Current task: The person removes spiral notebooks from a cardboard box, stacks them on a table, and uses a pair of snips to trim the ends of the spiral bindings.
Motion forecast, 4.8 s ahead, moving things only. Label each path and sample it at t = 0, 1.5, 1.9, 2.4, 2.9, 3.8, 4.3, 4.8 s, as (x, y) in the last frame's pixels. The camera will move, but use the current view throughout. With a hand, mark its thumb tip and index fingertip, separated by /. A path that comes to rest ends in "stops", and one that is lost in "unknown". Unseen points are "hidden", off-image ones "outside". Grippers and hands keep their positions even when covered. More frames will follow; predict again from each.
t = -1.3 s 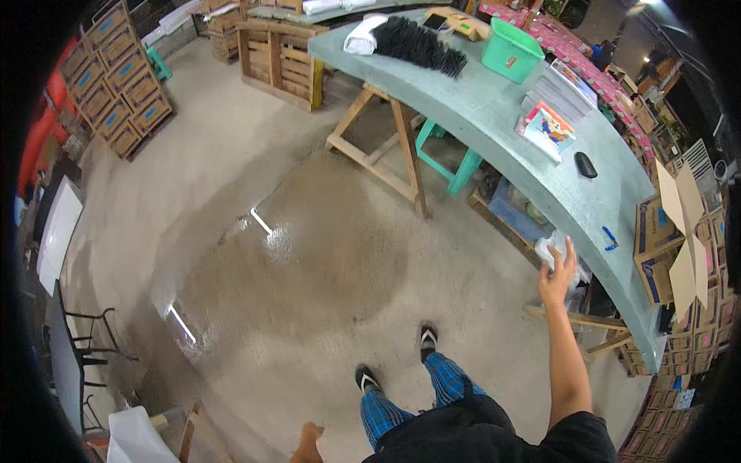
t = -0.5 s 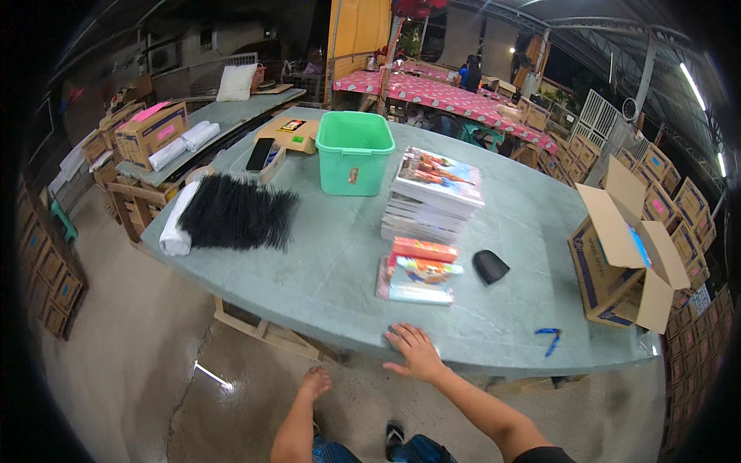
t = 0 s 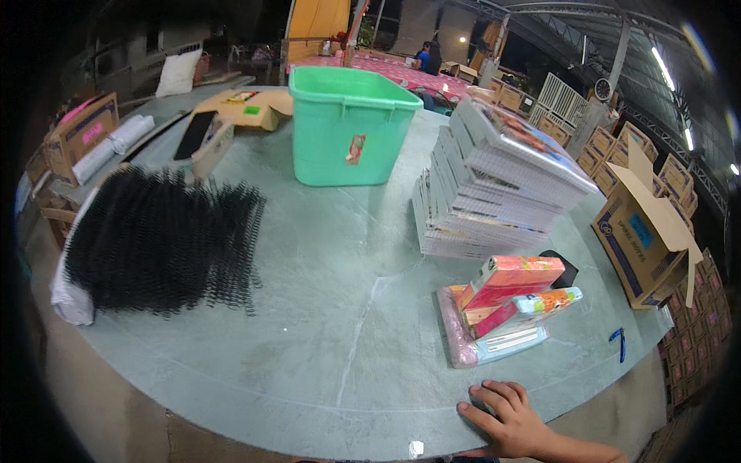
teal plastic stool: hidden (367, 455) (482, 458) outside (427, 460) outside stops
left hand: (289, 334)/(303, 329) (285, 433)/(307, 418) outside outside outside (383, 418)/(357, 418) (390, 411)/(354, 411) (378, 405)/(341, 401)
right hand: (459, 454)/(462, 408) outside/(470, 460) (536, 458)/outside outside (581, 438)/(579, 433) (612, 394)/(609, 390) (546, 433)/(545, 433) (615, 398)/(604, 406)

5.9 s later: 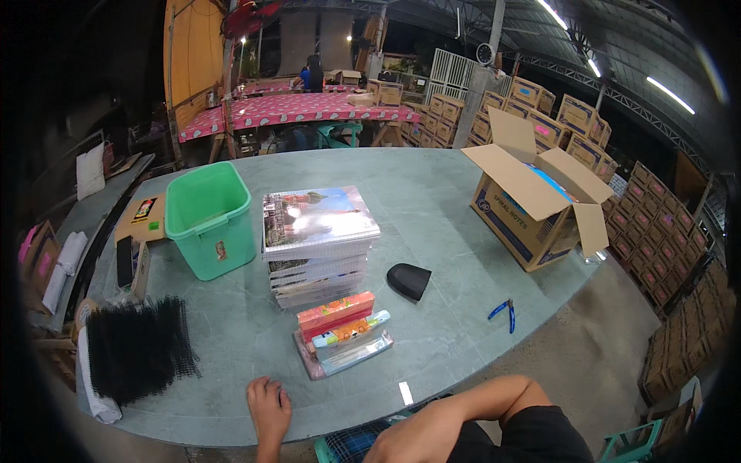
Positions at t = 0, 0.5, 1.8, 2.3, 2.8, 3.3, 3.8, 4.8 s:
blue-handled snips: (505, 313) (505, 313) (379, 358) (243, 349) stops
small batch of punched notebooks: hidden hidden hidden hidden (316, 219) (312, 219) (318, 179) (335, 313)
left hand: (282, 395)/(277, 387) (297, 405)/(293, 389) (395, 346)/(396, 334) (240, 342)/(228, 330) (280, 265)/(287, 233) (321, 254)/(323, 227) (307, 203)/(306, 185) (289, 321)/(286, 309)
right hand: outside (432, 303)/(435, 308) (400, 413)/(399, 367) (342, 343)/(342, 328) (353, 340)/(352, 323) (537, 331)/(548, 341) (434, 327)/(426, 345) (353, 317)/(373, 298)

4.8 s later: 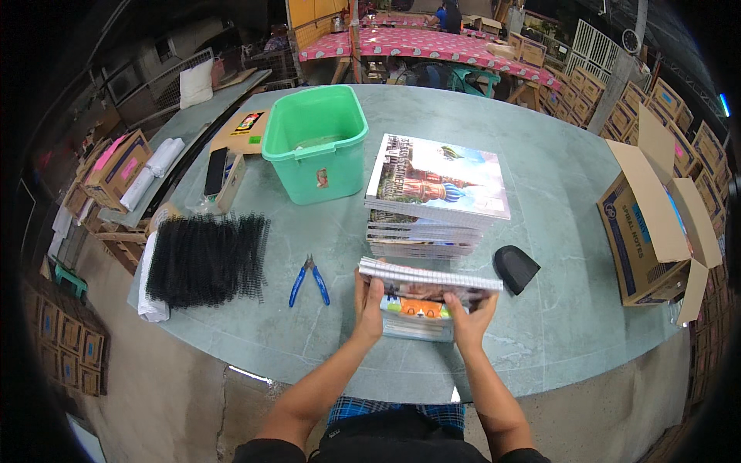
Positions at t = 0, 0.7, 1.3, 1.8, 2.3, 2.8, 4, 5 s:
small batch of punched notebooks: (428, 284) (436, 279) (446, 269) (432, 275) (435, 276) (447, 276) (434, 271) (431, 278)
left hand: (375, 280)/(377, 262) (422, 205)/(430, 184) (392, 283)/(384, 266) (368, 254)/(386, 257) (315, 269)/(307, 260) (151, 285)/(141, 292) (245, 249)/(236, 252) (311, 180)/(296, 171)
right hand: (446, 295)/(474, 280) (463, 334)/(472, 315) (479, 285)/(491, 271) (482, 265)/(488, 255) (504, 263)/(494, 267) (516, 261)/(505, 272) (501, 250)/(491, 259) (497, 270)/(497, 267)

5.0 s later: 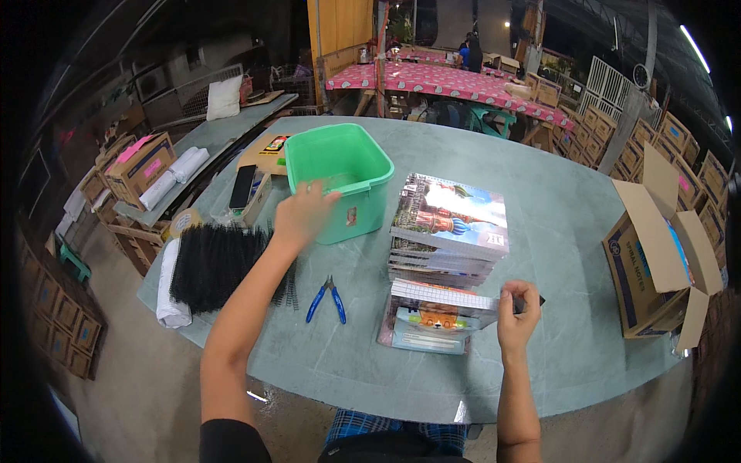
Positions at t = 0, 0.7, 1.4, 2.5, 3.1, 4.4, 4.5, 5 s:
black rubber pad: (537, 301) (537, 301) (537, 301) (537, 301) (461, 393) (411, 335) (408, 289) (401, 367)
small batch of punched notebooks: (443, 301) (451, 319) (462, 283) stops
notebook with cathedral cover: hidden hidden (455, 304) (448, 294) (439, 304) (436, 306) (442, 302) (430, 310)
black spiral coil: hidden (340, 323) (374, 301) (361, 278) (359, 294) (355, 279) (356, 282) (361, 294)
left hand: (338, 204)/(323, 194) (349, 310)/(359, 303) (385, 300)/(384, 298) (460, 398)/(467, 380) (451, 385)/(458, 362) (391, 310)/(402, 293) (385, 283)/(389, 260) (406, 333)/(404, 322)
right hand: (504, 294)/(503, 292) (423, 324)/(413, 314) (405, 297)/(404, 288) (383, 288)/(388, 278) (436, 311)/(436, 300) (474, 312)/(477, 308) (484, 304)/(486, 299) (445, 326)/(448, 313)

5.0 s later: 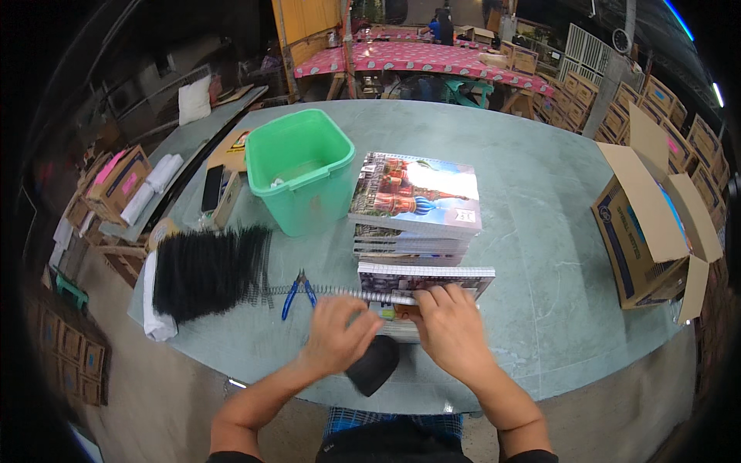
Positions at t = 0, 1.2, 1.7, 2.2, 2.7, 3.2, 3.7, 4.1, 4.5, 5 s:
black rubber pad: (374, 363) (355, 300) (375, 311) (400, 340) (387, 364) (371, 364) (371, 364) (382, 362) (387, 375) (377, 310)
notebook with cathedral cover: (399, 301) (399, 295) (406, 296) (422, 298) (380, 298) (383, 303) (387, 297) (383, 299) (378, 303) (405, 296)
black spiral coil: (324, 291) (276, 294) (283, 296) (366, 290) (342, 291) (313, 292) (314, 295) (328, 297) (325, 302) (318, 288)
left hand: (376, 327)/(372, 316) (355, 309)/(353, 278) (353, 307)/(363, 284) (388, 332)/(400, 314) (383, 358)/(391, 341) (379, 307)/(379, 296) (386, 301)/(376, 294) (376, 359)/(373, 337) (381, 369)/(383, 341) (360, 308)/(370, 286)
right hand: (418, 317)/(420, 303) (430, 297)/(431, 292) (423, 299)/(420, 295) (457, 305)/(463, 294) (429, 290)/(425, 291) (396, 309)/(395, 294) (398, 303)/(402, 292) (397, 302)/(402, 293) (399, 304)/(399, 294) (433, 296)/(433, 291)

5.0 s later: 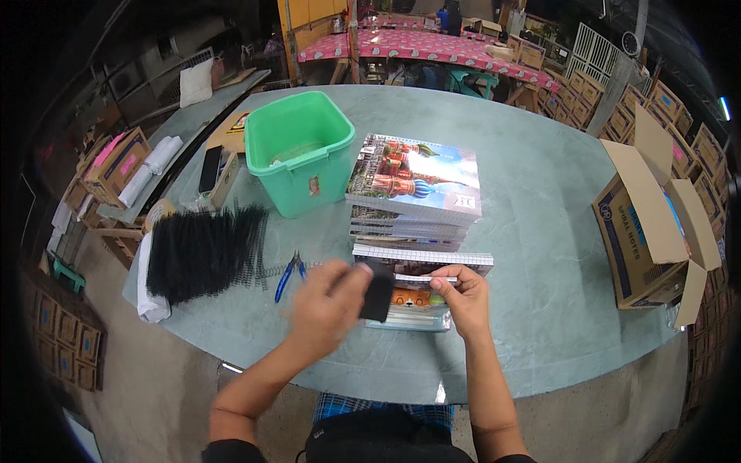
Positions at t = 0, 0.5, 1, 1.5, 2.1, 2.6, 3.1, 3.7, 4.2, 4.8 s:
blue-handled snips: (292, 274) (292, 274) (292, 274) (292, 274) (292, 274) (292, 274) (304, 275) (293, 287) (320, 285) (324, 312)
black rubber pad: (374, 292) (386, 285) (400, 275) (429, 316) (409, 353) stops
notebook with cathedral cover: (403, 280) (410, 278) (434, 278) (382, 271) (384, 286) (376, 285) (397, 280) (409, 278) (413, 281) (415, 280)
black spiral coil: (315, 267) (309, 262) (363, 268) (378, 259) (382, 281) (372, 280) (393, 272) (386, 259) (410, 270) (412, 276)
left hand: (357, 290)/(368, 267) (374, 300)/(387, 281) (392, 281)/(402, 262) (423, 308)/(430, 290) (418, 291)/(417, 277) (446, 303)/(449, 289) (302, 272)/(284, 272) (302, 296)/(296, 281) (329, 294)/(324, 281) (310, 287)/(353, 303)
right hand: (432, 281)/(432, 276) (434, 281)/(432, 275) (451, 279)/(433, 275) (461, 273)/(434, 272) (435, 294)/(431, 283) (438, 294)/(437, 280) (457, 298)/(456, 283) (339, 259)/(333, 242) (340, 269)/(324, 262) (339, 268)/(344, 257)

